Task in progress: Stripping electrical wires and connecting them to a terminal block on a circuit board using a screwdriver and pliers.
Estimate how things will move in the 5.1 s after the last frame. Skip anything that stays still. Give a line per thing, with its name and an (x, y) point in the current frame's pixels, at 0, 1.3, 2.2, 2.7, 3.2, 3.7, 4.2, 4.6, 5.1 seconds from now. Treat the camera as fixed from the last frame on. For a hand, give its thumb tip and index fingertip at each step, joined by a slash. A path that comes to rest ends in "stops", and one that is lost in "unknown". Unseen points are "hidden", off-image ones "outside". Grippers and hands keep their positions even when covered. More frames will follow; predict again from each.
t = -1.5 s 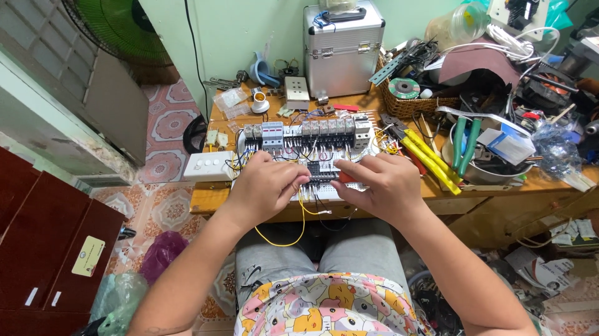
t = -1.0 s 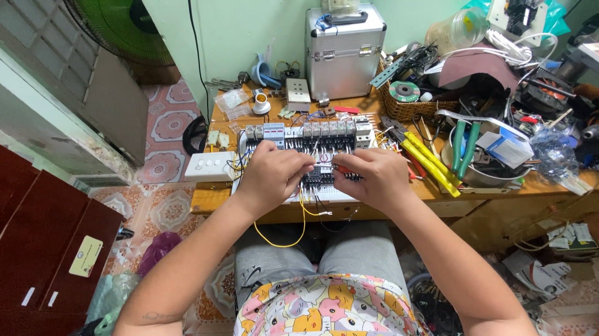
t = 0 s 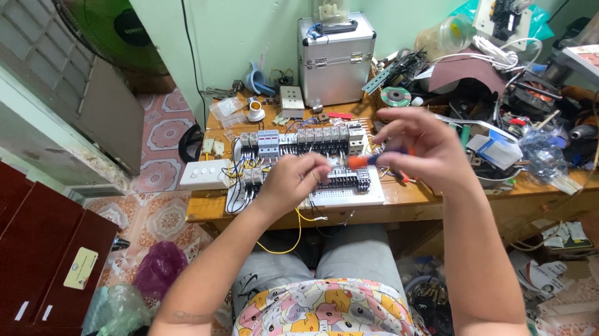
orange and blue screwdriver handle: (369, 161) hidden (355, 123) (294, 164) (301, 167) (317, 163) (316, 163) (313, 161) (318, 162)
left hand: (330, 169)/(332, 174) (373, 153)/(377, 124) (355, 150)/(336, 100) (300, 178)/(294, 147) (304, 177)/(305, 148) (320, 169)/(325, 152) (321, 168)/(321, 155) (322, 162)/(314, 154) (327, 166)/(312, 158)
right hand: (373, 157)/(375, 111) (346, 144)/(350, 151) (347, 109)/(344, 110) (322, 173)/(323, 174) (311, 203)/(312, 198) (312, 203)/(313, 199) (311, 203)/(313, 201) (311, 203)/(313, 201) (312, 189)/(317, 184)

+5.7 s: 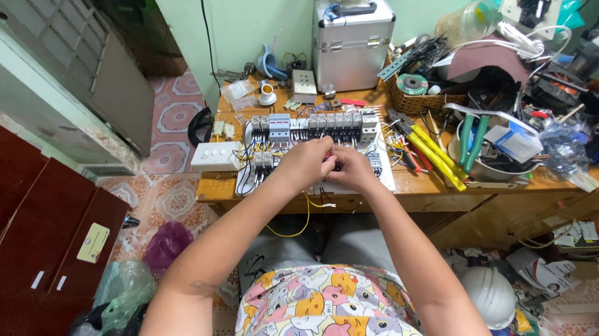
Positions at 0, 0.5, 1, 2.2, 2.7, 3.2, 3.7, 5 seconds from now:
orange and blue screwdriver handle: (327, 157) (331, 150) (320, 175) hidden (328, 235) (325, 237) (317, 240) (324, 249)
metal screwdriver shaft: hidden hidden (349, 168) (348, 205) (356, 206) (367, 208) (347, 233) hidden
left hand: (333, 158)/(328, 157) (336, 149)/(324, 152) (328, 180)/(323, 170) (349, 215)/(352, 214) (341, 233)/(342, 231) (339, 240)/(337, 227) (335, 245)/(329, 232) (342, 247)/(344, 239)
right hand: (321, 175)/(326, 165) (321, 172)/(327, 167) (339, 165)/(342, 163) (356, 204)/(345, 205) (441, 169)/(423, 173) (375, 218)/(361, 206) (362, 233)/(354, 232) (356, 239)/(342, 237)

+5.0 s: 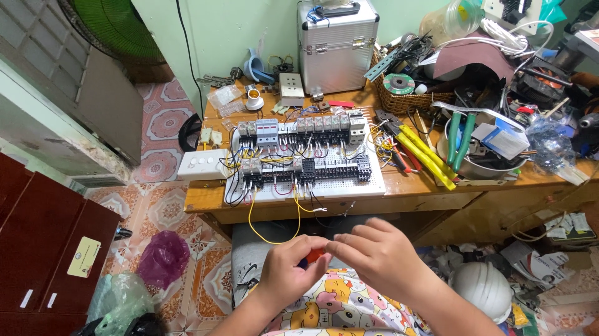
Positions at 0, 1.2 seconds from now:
right hand: (342, 246)/(328, 245) (337, 231)/(331, 237)

